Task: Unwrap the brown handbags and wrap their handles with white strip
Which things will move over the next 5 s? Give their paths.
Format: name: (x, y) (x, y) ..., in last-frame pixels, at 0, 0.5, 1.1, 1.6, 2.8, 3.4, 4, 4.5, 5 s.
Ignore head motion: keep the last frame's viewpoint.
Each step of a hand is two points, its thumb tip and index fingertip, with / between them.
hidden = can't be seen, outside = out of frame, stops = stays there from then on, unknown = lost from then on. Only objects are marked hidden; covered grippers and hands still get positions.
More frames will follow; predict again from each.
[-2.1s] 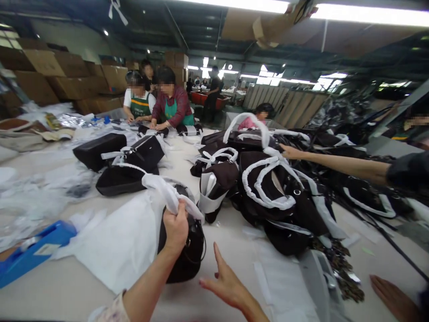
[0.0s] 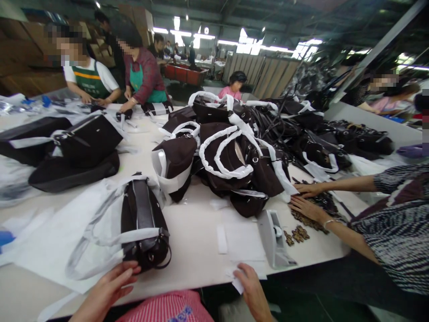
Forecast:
short white wrapping strip: (239, 282) (202, 245) (200, 224) (194, 222) (175, 285) (179, 281) (152, 309) (144, 308) (163, 285)
left hand: (135, 267)/(136, 264) (131, 275)/(134, 272) (116, 286)/(120, 284) (114, 309)/(119, 306) (177, 274)/(172, 290) (176, 288)/(179, 281) (150, 294)/(155, 287) (139, 293)/(150, 277) (156, 294)/(163, 297)
right hand: (245, 284)/(234, 276) (204, 242)/(202, 246) (208, 223)/(206, 219) (200, 223)/(200, 224) unknown

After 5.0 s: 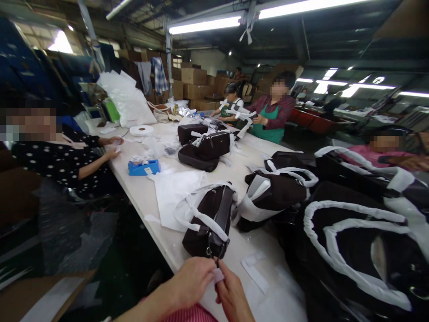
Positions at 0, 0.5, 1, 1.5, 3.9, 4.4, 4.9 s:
dark brown handbag with white-wrapped handles: (210, 222) (214, 216) (215, 216) (215, 213) hidden hidden (214, 211)
short white wrapping strip: (217, 276) (216, 268) (213, 271) (215, 268) hidden hidden (247, 286)
left hand: (211, 274)/(213, 283) (213, 257)/(209, 261) (217, 260)/(215, 262) (222, 262)/(217, 265) unknown
right hand: (213, 272)/(209, 261) (233, 264)/(226, 279) (221, 279)/(240, 271) (239, 278)/(236, 272) unknown

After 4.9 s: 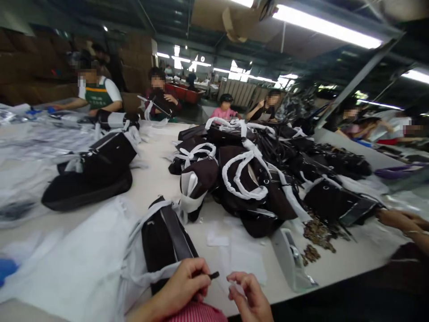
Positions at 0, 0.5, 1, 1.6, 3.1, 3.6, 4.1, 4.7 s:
short white wrapping strip: (236, 289) (230, 293) (232, 298) (228, 299) hidden hidden (234, 285) (223, 293)
left hand: (210, 282)/(207, 282) (210, 288)/(209, 291) (210, 290)/(209, 293) (212, 297)/(211, 301) unknown
right hand: (233, 286)/(240, 296) (240, 290)/(236, 295) (235, 288)/(234, 284) (237, 289)/(232, 292) unknown

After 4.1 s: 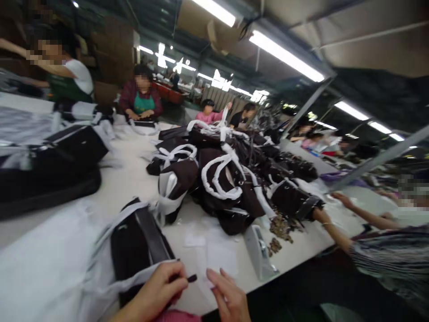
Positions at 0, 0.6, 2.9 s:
dark brown handbag with white-wrapped handles: (139, 250) (137, 254) (137, 260)
short white wrapping strip: (206, 288) (196, 299) hidden
left hand: (188, 288)/(182, 294) (184, 295)/(182, 299) (176, 300)/(185, 277)

